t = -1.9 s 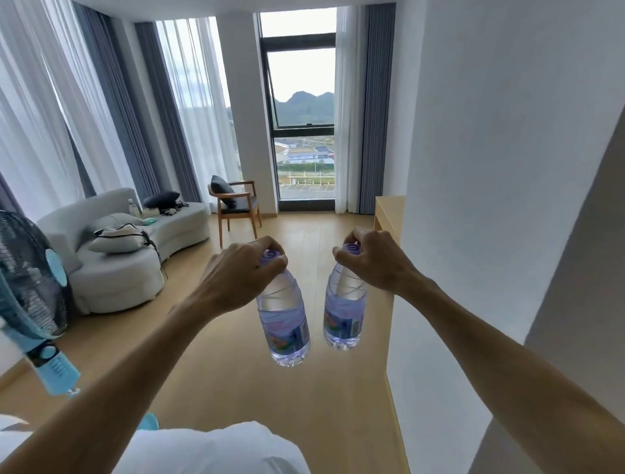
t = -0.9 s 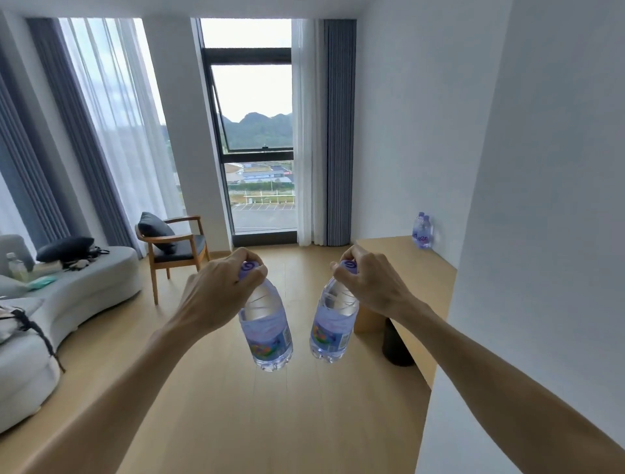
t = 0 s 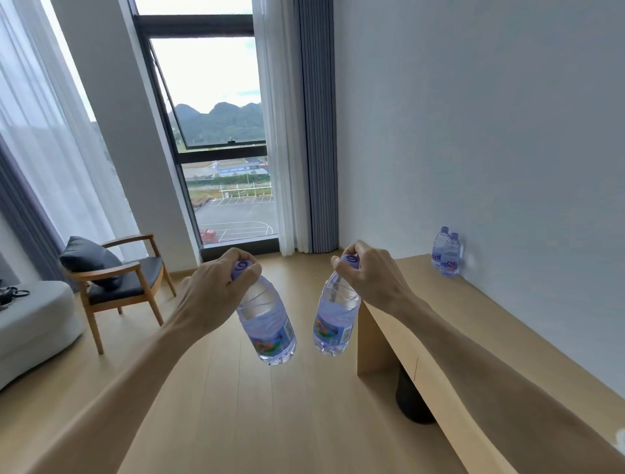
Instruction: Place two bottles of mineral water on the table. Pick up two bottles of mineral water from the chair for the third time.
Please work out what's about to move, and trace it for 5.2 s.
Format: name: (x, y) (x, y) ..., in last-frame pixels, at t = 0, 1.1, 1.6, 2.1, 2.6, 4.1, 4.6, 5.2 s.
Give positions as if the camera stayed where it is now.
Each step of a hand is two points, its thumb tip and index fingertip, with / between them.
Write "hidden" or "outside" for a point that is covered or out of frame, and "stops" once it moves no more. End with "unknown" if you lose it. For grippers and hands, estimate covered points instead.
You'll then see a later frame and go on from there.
clear water bottle with purple cap: (265, 317) (385, 225) (431, 234) (454, 245) (457, 251) hidden hidden hidden
clear water bottle with purple cap: (337, 308) (415, 231) (453, 233) (468, 238) (464, 243) (443, 203) hidden hidden
left hand: (256, 267)/(252, 266) (391, 205)/(391, 208) (436, 219)/(435, 223) (463, 234)/(464, 236) (467, 241)/(472, 244) (495, 225)/(491, 228) (503, 313)/(497, 319) unknown
right hand: (334, 257)/(345, 264) (426, 213)/(432, 219) (467, 226)/(472, 231) (482, 240)/(487, 244) (476, 249)/(484, 252) (508, 235)/(509, 233) (502, 347)/(514, 355) unknown

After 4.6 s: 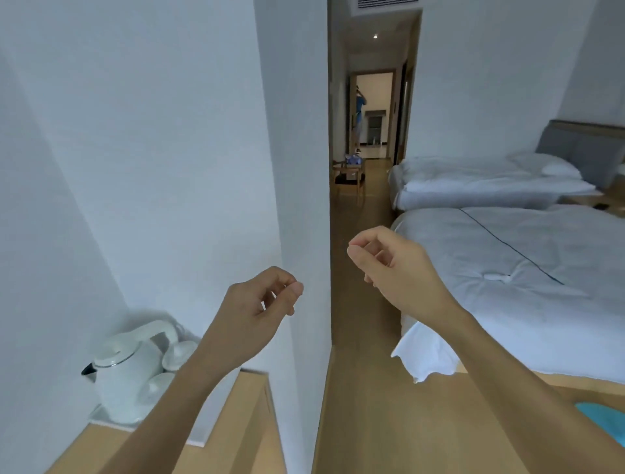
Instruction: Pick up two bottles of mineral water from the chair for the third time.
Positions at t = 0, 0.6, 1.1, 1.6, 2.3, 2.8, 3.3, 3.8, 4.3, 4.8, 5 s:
left hand: (298, 285)/(298, 295) (382, 194)/(382, 200) (394, 175)/(394, 181) (385, 160)/(385, 165) (376, 147)/(375, 150) (379, 137)/(379, 139) (370, 135)/(369, 137) (364, 133)/(363, 135) stops
right hand: (352, 248)/(350, 247) (424, 178)/(424, 179) (423, 165)/(423, 166) (407, 151)/(406, 152) (392, 141)/(392, 142) (393, 132)/(394, 134) (382, 131)/(382, 132) (376, 130)/(376, 132) (373, 128)/(373, 129) stops

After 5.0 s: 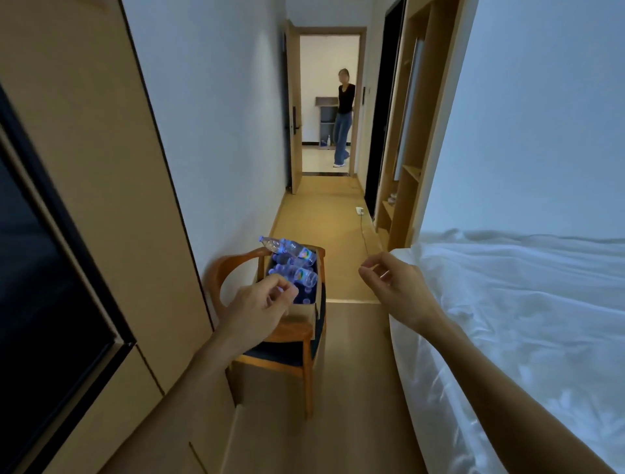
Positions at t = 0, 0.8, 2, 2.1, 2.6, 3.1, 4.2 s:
clear water bottle with purple lettering: (279, 245) (279, 245) (279, 245) (279, 245) (279, 245) (275, 246) (268, 219)
clear water bottle with colorful label: (301, 254) (301, 254) (301, 251) (301, 254) (301, 258) (302, 257) (289, 230)
left hand: (295, 288)/(295, 296) (313, 214)/(314, 218) (274, 227)/(276, 227) (274, 229)/(277, 227) (266, 226)/(266, 228) (263, 228)/(259, 236) (262, 208)/(261, 208)
right hand: (361, 267)/(363, 266) (342, 204)/(341, 206) (283, 232)/(281, 233) (283, 236)/(278, 236) (282, 240)/(281, 243) (286, 235)/(287, 237) (281, 213)/(283, 211)

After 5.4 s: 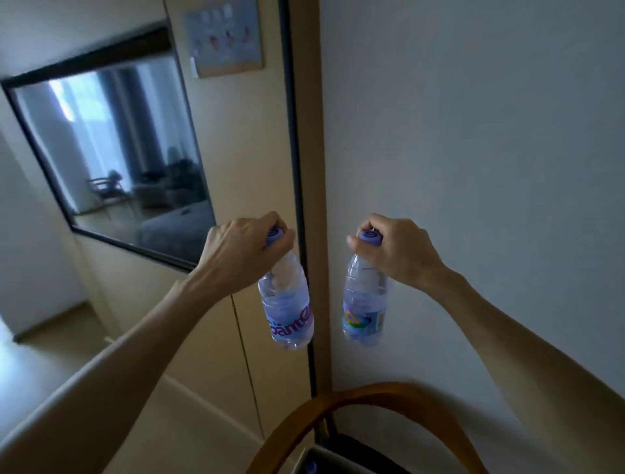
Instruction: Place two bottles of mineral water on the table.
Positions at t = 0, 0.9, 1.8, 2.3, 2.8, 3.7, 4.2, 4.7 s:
clear water bottle with purple lettering: (285, 294) outside outside outside outside outside outside outside
clear water bottle with colorful label: (365, 292) outside outside outside outside outside outside outside
left hand: (289, 228)/(279, 235) outside outside outside outside outside outside outside
right hand: (349, 238)/(366, 243) outside outside outside outside outside outside outside

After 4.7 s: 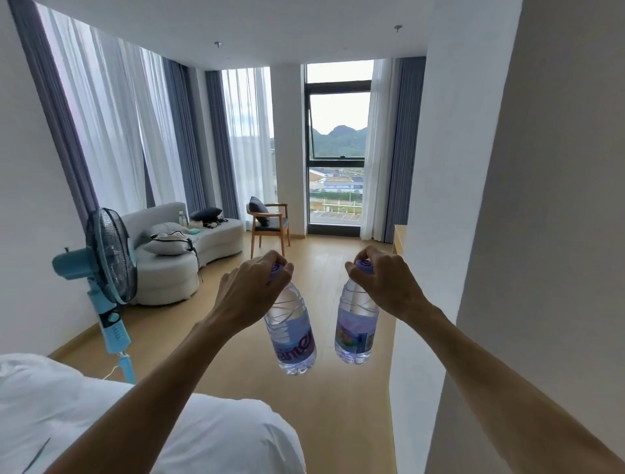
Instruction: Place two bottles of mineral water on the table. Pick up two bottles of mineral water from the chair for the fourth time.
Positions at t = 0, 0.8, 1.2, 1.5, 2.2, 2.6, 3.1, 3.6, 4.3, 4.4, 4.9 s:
clear water bottle with purple lettering: (290, 324) (306, 240) (322, 225) (333, 213) (350, 199) (365, 196) (391, 194) (419, 202) (443, 216) (445, 219) (452, 227)
clear water bottle with colorful label: (356, 316) (342, 239) (350, 227) (357, 214) (370, 200) (383, 197) (405, 196) (430, 202) (449, 215) (450, 218) (454, 226)
left hand: (292, 263)/(284, 266) (311, 208)/(306, 212) (326, 198)/(322, 202) (335, 190)/(331, 193) (353, 181)/(351, 185) (368, 180)/(366, 183) (393, 180)/(392, 183) (423, 189)/(421, 191) (450, 206)/(449, 207) (452, 209)/(452, 211) (458, 218)/(458, 219)
right hand: (347, 264)/(356, 262) (340, 215)/(345, 215) (347, 206)/(352, 207) (353, 198)/(357, 198) (369, 188)/(372, 190) (384, 185)/(387, 187) (407, 187)/(409, 189) (435, 194)/(436, 196) (455, 209)/(456, 210) (456, 212)/(457, 213) (458, 221)/(460, 222)

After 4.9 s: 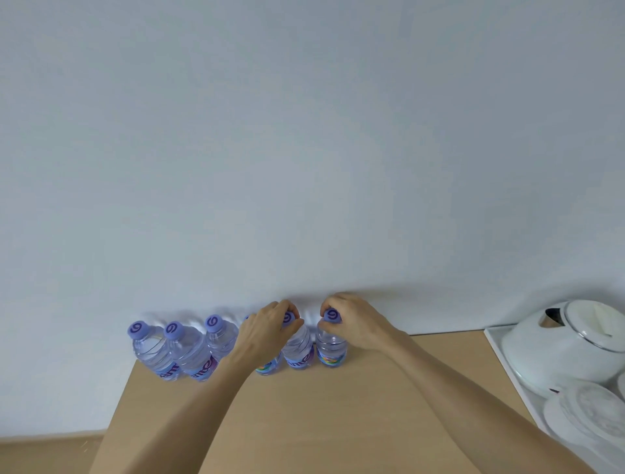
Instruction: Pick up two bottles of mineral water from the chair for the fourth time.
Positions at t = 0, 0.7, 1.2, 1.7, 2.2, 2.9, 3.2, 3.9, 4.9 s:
left hand: (301, 316)/(294, 317) (297, 307)/(293, 305) (315, 289)/(314, 291) outside unknown
right hand: (323, 322)/(327, 316) (333, 296)/(338, 288) (392, 290)/(397, 291) outside unknown

